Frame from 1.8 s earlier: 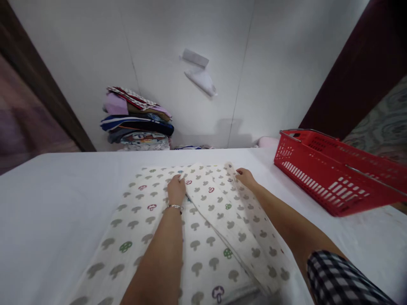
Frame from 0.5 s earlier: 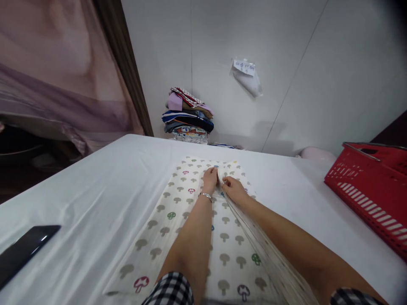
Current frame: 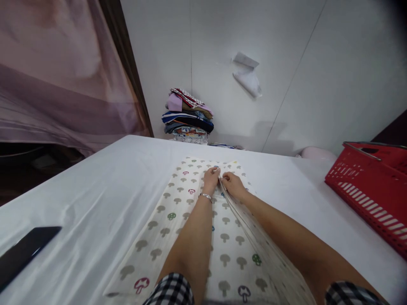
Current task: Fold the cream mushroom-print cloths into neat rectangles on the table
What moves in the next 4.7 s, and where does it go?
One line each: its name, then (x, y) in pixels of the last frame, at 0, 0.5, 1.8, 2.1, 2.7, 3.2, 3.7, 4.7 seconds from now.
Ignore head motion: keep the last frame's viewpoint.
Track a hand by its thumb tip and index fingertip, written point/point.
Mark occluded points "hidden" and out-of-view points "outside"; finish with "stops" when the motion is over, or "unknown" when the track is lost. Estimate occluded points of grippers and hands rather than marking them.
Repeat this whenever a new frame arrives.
right hand: (222, 179)/(222, 179) (225, 177)/(224, 179) (233, 204)/(231, 205) (248, 222)/(246, 226) (264, 243)/(264, 245) (265, 241)/(265, 243) (263, 249)/(262, 254) (269, 273)/(254, 247)

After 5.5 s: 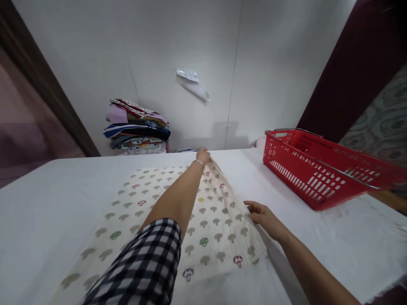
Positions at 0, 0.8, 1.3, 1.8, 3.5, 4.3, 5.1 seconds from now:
cream mushroom-print cloth: (194, 216) (174, 201) (171, 202) (188, 215) (189, 219) (188, 223) (183, 215)
right hand: (249, 217)/(241, 205) (249, 218)/(243, 206) (251, 219)/(242, 209) (251, 219)/(242, 209) (250, 219)/(241, 210) (249, 218)/(241, 212) (218, 167)/(221, 166)

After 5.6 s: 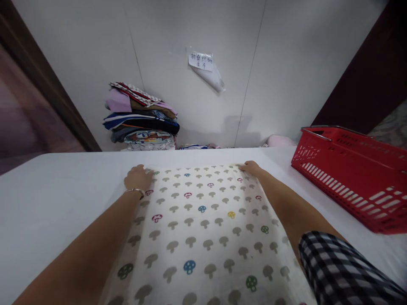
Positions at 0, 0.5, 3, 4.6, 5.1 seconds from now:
cream mushroom-print cloth: (203, 227) (203, 226) (204, 259) (195, 238) (198, 243)
left hand: (153, 170)/(144, 167) (171, 178)/(167, 169) outside unknown
right hand: (240, 168)/(242, 167) (239, 164)/(242, 164) (329, 285)/(312, 271) (319, 277)/(318, 272) (324, 283)/(329, 289)

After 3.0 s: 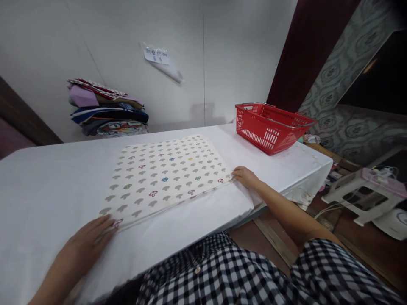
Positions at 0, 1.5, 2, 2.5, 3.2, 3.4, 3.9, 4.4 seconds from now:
right hand: (236, 177)/(230, 175) (233, 176)/(235, 176) (233, 176)/(234, 177) (234, 177)/(236, 177) (201, 202)/(193, 189) (203, 196)/(193, 185) (175, 202)/(163, 187) (174, 203)/(163, 187)

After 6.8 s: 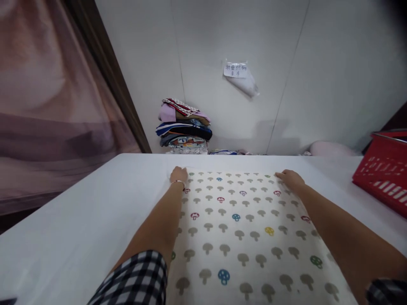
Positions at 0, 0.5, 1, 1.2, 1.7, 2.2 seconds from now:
left hand: (184, 168)/(181, 169) (185, 169)/(180, 169) (198, 171)/(196, 168) (198, 171)/(196, 167) (198, 171)/(194, 166) (200, 180)/(194, 173)
right hand: (277, 173)/(281, 178) (277, 172)/(281, 177) (277, 172)/(283, 171) (267, 177)/(270, 169) (268, 177)/(269, 171) (272, 186)/(268, 180)

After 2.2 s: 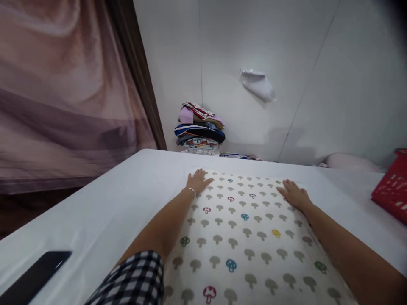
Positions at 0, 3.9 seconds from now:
cream mushroom-print cloth: (246, 237) (229, 236)
right hand: (281, 193)/(278, 187) outside

